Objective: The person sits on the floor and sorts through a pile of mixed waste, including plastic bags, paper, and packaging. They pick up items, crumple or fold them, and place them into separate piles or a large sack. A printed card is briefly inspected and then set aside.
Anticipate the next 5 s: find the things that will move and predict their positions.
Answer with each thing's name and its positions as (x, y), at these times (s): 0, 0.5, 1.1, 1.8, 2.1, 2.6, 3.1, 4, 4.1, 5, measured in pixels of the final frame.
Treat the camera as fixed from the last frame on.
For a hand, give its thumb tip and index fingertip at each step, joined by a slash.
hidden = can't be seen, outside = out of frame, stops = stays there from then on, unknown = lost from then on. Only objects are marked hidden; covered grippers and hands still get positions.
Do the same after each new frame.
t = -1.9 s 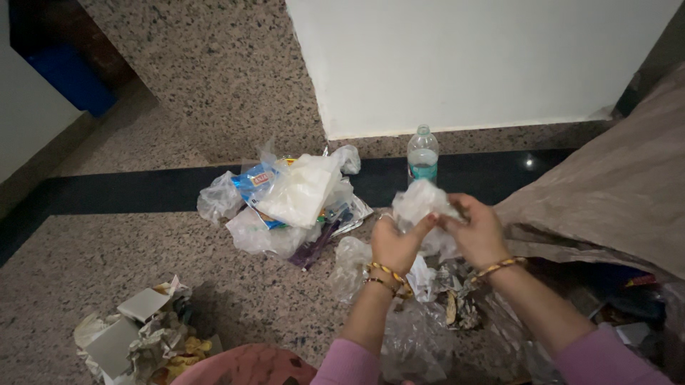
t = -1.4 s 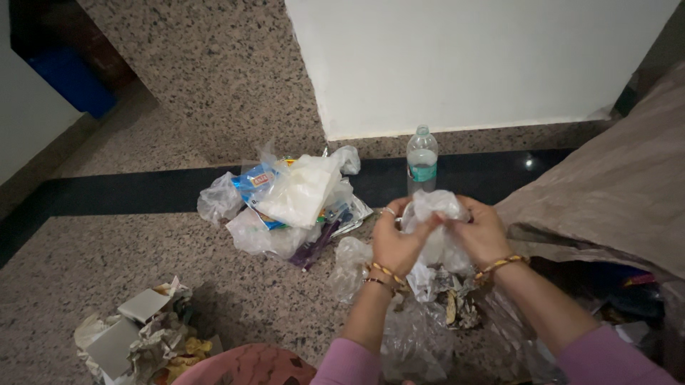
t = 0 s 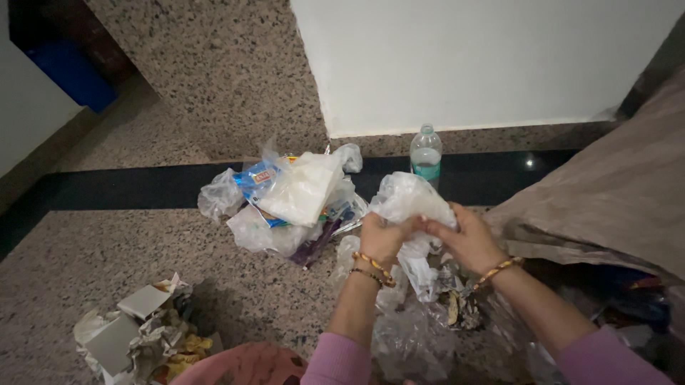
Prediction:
translucent whitish plastic bag: (412, 201) (412, 205) (422, 209) (381, 194) (311, 173) (285, 182) (284, 186) stops
left hand: (420, 220)/(417, 211) (414, 211)/(403, 197) (413, 221)/(400, 203) (373, 207)/(374, 180) (314, 190)/(315, 168) (287, 208)/(277, 173) (281, 210)/(278, 180) (371, 239)/(363, 222) (392, 256)/(387, 237) (455, 325)/(448, 315)
right hand: (426, 224)/(429, 216) (419, 236)/(426, 247) (423, 216)/(426, 207) (373, 208)/(364, 207) (307, 182)/(316, 173) (304, 204)/(295, 182) (312, 206)/(296, 192) (374, 247)/(368, 232) (394, 261)/(385, 239) (462, 331)/(445, 313)

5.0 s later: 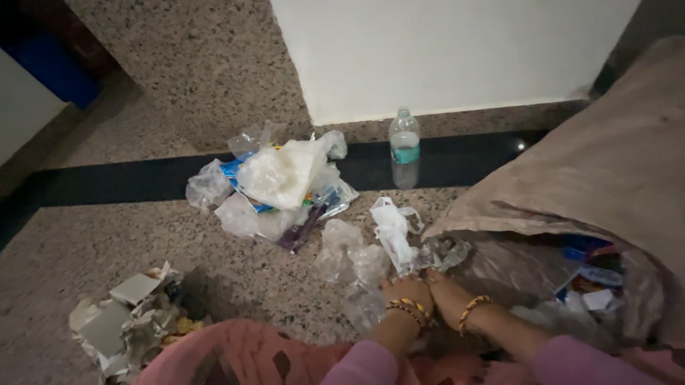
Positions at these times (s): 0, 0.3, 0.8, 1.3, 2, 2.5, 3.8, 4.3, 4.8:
crumpled yellow printed paper: (431, 277) (435, 277) (422, 262) (417, 236) (417, 225) (427, 220) (388, 182) (401, 195) (397, 186)
left hand: (424, 292)/(419, 284) (425, 297)/(417, 291) (436, 272)/(424, 264) (425, 252)/(401, 218) (399, 234)/(385, 205) (419, 210)/(404, 179) (370, 186)/(367, 191) (398, 200)/(394, 193) (363, 193)/(364, 199)
right hand: (432, 297)/(417, 283) (434, 294)/(435, 267) (430, 264)/(428, 254) (439, 254)/(435, 234) (434, 234)/(430, 224) (437, 222)/(433, 227) (438, 188)/(434, 186) (408, 218)/(433, 181) (442, 195)/(456, 196)

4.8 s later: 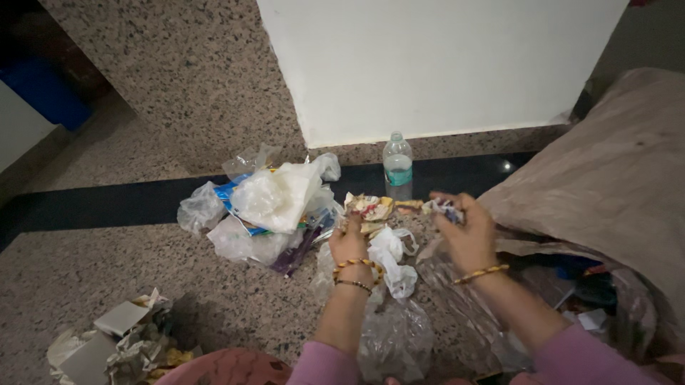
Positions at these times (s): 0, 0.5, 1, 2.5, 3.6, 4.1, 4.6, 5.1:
crumpled yellow printed paper: (391, 209) (406, 217) (400, 222) (399, 232) (399, 220) (405, 230) (429, 230) (410, 226)
left hand: (358, 216)/(359, 222) (382, 228)/(382, 218) (363, 210)/(372, 216) (388, 217)/(405, 217) (360, 210)/(373, 220) (396, 234)/(393, 228) (435, 257)/(431, 224) (414, 234)/(400, 210)
right hand: (435, 217)/(448, 218) (403, 228)/(416, 246) (412, 222)/(422, 217) (408, 248)/(407, 213) (433, 223)/(432, 208) (412, 233)/(415, 215) (439, 211)/(411, 225) (439, 206)/(400, 207)

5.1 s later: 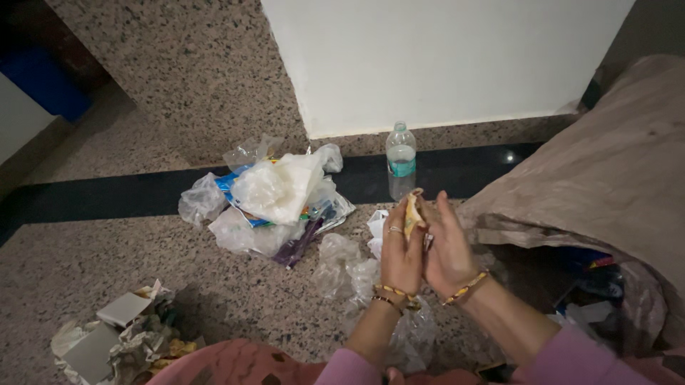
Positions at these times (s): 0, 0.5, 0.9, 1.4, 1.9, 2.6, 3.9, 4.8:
crumpled yellow printed paper: (415, 216) (387, 217) (384, 225) (404, 213) (399, 216) (382, 219) hidden (139, 366)
left hand: (419, 225)/(405, 200) (362, 220)/(376, 224) (359, 218)/(364, 217) (391, 215)/(389, 196) (382, 204)/(384, 213) (357, 208)/(353, 216) (120, 302)/(128, 298) (113, 382)/(102, 367)
right hand: (446, 196)/(405, 197) (388, 240)/(408, 201) (390, 240)/(390, 219) (415, 219)/(410, 202) (407, 220)/(397, 211) (382, 225)/(375, 210) (126, 325)/(103, 297) (112, 384)/(67, 366)

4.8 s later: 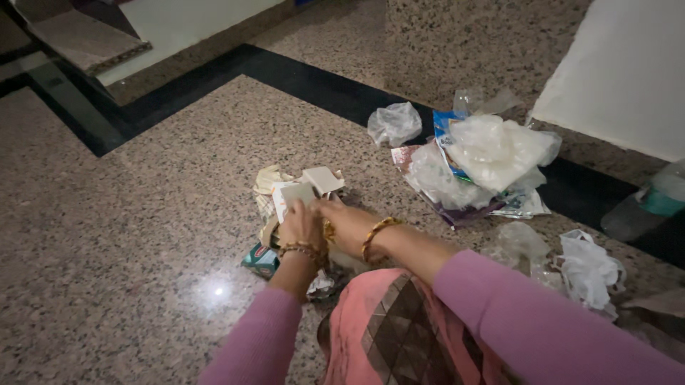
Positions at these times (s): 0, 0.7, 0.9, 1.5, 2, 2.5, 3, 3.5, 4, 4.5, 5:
crumpled yellow printed paper: (329, 230) (337, 234) (340, 235) (348, 239) stops
white plastic carry bag with handles: (589, 269) (589, 269) (589, 269) (589, 269) (589, 269) (589, 269) (589, 269) (589, 269) (589, 269) (630, 266) (617, 271)
crumpled clear plastic wrap: (523, 251) (523, 251) (523, 251) (523, 251) (523, 251) (523, 251) (523, 251) (523, 251) (558, 286) hidden hidden
left hand: (315, 230)/(311, 213) (330, 207)/(314, 191) (356, 207)/(345, 190) (470, 218)/(455, 191) (647, 271)/(633, 232) outside (680, 348)/(677, 312) (662, 369)/(653, 338) (579, 361)/(572, 338) (629, 304)/(638, 292) (624, 317)/(620, 307)
right hand: (336, 233)/(314, 200) (343, 231)/(337, 183) (361, 232)/(358, 181) (477, 225)/(460, 196) (661, 313)/(681, 248) outside (681, 375)/outside outside outside/(667, 350) outside/(679, 371) outside

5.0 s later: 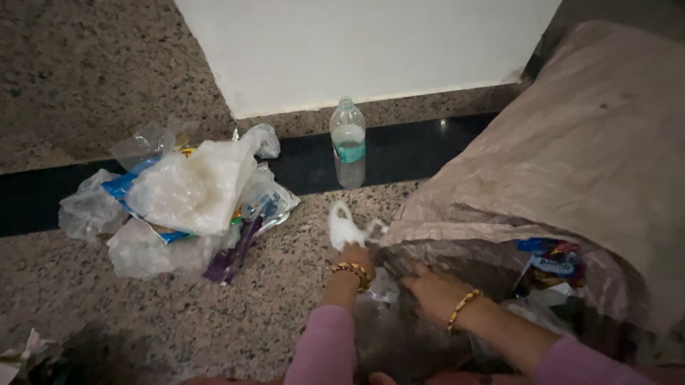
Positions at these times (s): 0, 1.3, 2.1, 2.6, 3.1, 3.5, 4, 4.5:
white plastic carry bag with handles: (349, 231) (403, 260) (390, 246) (396, 263) (380, 231) (407, 253) (410, 262) (408, 256)
left hand: (369, 269)/(366, 260) (355, 233)/(349, 219) (350, 236)/(356, 219) (361, 237)/(349, 235) (275, 216)/(276, 227) (323, 225)/(316, 218) (359, 237)/(359, 223) (356, 255)/(356, 196)
right hand: (421, 312)/(406, 283) (418, 262)/(412, 228) (403, 274)/(404, 226) (428, 259)/(417, 242) (506, 214)/(489, 205) (458, 257)/(449, 202) (413, 245)/(410, 219) (428, 210)/(425, 221)

